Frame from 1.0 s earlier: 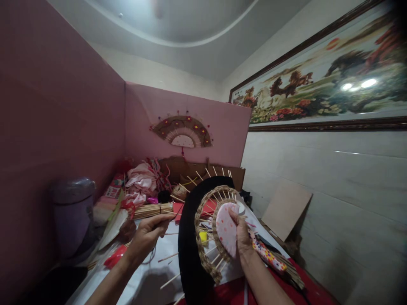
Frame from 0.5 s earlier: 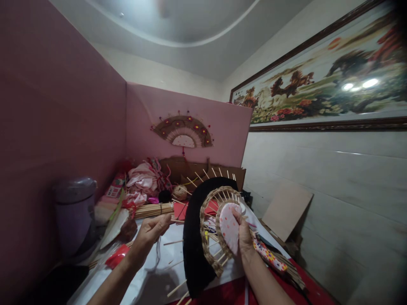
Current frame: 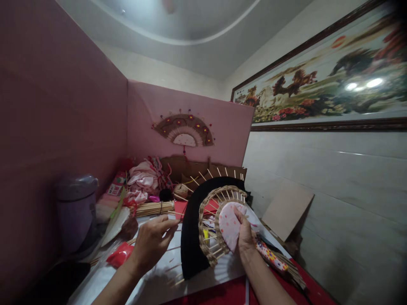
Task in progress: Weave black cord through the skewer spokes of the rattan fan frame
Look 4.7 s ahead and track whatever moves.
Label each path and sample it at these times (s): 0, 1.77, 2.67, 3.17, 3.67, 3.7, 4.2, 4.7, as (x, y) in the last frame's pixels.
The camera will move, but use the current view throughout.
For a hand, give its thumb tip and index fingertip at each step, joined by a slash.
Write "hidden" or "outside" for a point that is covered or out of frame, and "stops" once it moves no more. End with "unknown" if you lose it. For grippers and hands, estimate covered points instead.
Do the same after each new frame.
woven rattan fan frame: (215, 220) hidden (225, 212) stops
black cord: (176, 222) (164, 232) (180, 222) (181, 221) (178, 229) (178, 229) (176, 222) (184, 230)
left hand: (176, 226)/(180, 226) (169, 213)/(184, 227) (182, 226)/(183, 225) (182, 226)/(183, 229) (183, 229)/(185, 233) (182, 229)/(185, 232) (172, 226)/(179, 225) (175, 235)/(186, 232)

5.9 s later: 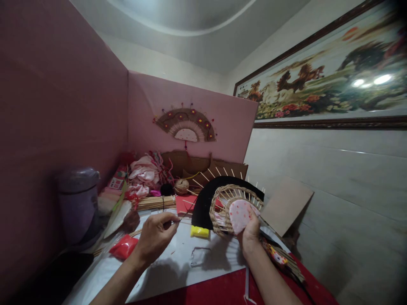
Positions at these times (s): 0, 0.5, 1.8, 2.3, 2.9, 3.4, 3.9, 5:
woven rattan fan frame: (228, 208) (227, 207) (221, 208) (215, 202) (218, 202) (221, 201) stops
black cord: (179, 219) (185, 224) (186, 231) (173, 221) (176, 216) (176, 213) (174, 211) (172, 208)
left hand: (178, 222)/(181, 224) (182, 227)/(183, 232) (191, 229)/(191, 241) (180, 219)/(177, 234) (179, 212)/(179, 222) (178, 212)/(179, 218) (178, 211)/(174, 216) (172, 208)/(172, 216)
right hand: (248, 206)/(243, 204) (248, 205)/(242, 203) (240, 207)/(234, 203) (232, 204)/(225, 201) (229, 207)/(225, 204) (231, 207)/(228, 202) (232, 207)/(231, 202) (232, 206)/(233, 203)

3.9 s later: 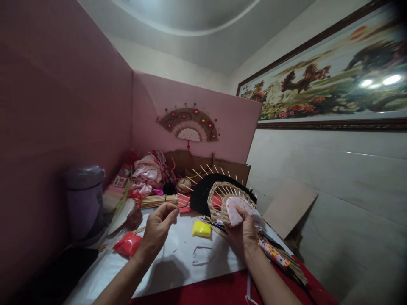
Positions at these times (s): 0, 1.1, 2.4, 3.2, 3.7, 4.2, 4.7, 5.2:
black cord: (177, 209) (175, 207) (178, 215) (173, 210) (178, 219) (177, 214) stops
left hand: (181, 209)/(177, 214) (175, 206)/(175, 214) (177, 217)/(182, 219) (174, 207)/(171, 214) (183, 218)/(180, 221) (182, 212)/(178, 218) (180, 215)/(184, 211) (175, 214)/(175, 216)

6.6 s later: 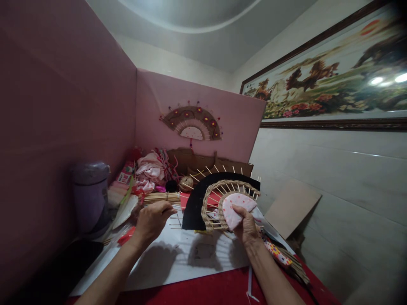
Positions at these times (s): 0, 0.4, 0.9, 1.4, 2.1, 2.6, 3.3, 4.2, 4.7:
woven rattan fan frame: (223, 202) (217, 207) (217, 210) (216, 210) (215, 212) (213, 213) (209, 224) (214, 219) (218, 195)
black cord: (176, 213) (180, 220) (178, 222) (181, 215) (184, 218) (178, 212) (175, 229) (182, 221) (192, 226)
left hand: (175, 210)/(172, 213) (181, 217)/(176, 222) (182, 217)/(175, 222) (180, 211)/(179, 213) (187, 217)/(186, 221) (175, 207)/(174, 210) (175, 224)/(175, 227) (187, 221)/(176, 235) (190, 229)/(195, 227)

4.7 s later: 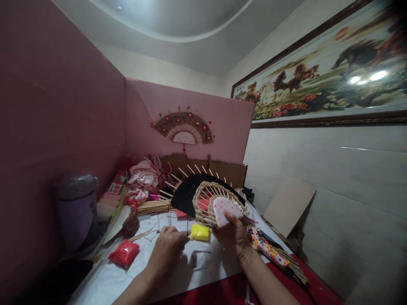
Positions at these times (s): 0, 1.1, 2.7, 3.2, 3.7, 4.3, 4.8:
woven rattan fan frame: (212, 200) (223, 198) (238, 198) (237, 199) stops
black cord: (188, 234) (178, 233) (181, 258) (180, 237) (169, 222) (169, 194) (165, 215)
left hand: (185, 238)/(191, 234) (177, 237)/(180, 238) unknown
right hand: (223, 212)/(218, 207) (230, 207)/(225, 203) (236, 206)/(233, 204) stops

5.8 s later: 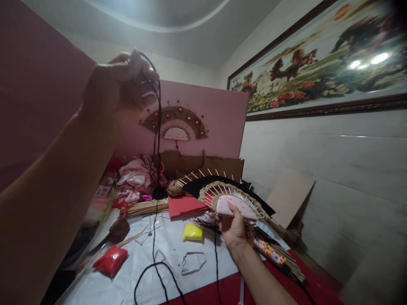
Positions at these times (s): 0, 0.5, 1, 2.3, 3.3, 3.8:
woven rattan fan frame: (228, 197) (229, 197) (229, 197) (229, 198) (220, 199) (219, 212)
black cord: (157, 203) (169, 245) (173, 239) (172, 256) (184, 270) (177, 269)
left hand: (135, 57)/(144, 74) (165, 188)/(158, 191) (161, 153)/(160, 152) (161, 202)/(159, 202) (204, 221)/(206, 225) (188, 212)/(193, 206)
right hand: (228, 203)/(226, 204) (228, 203)/(226, 204) (228, 203)/(226, 205) (227, 204)/(226, 204) (218, 208)/(212, 207) unknown

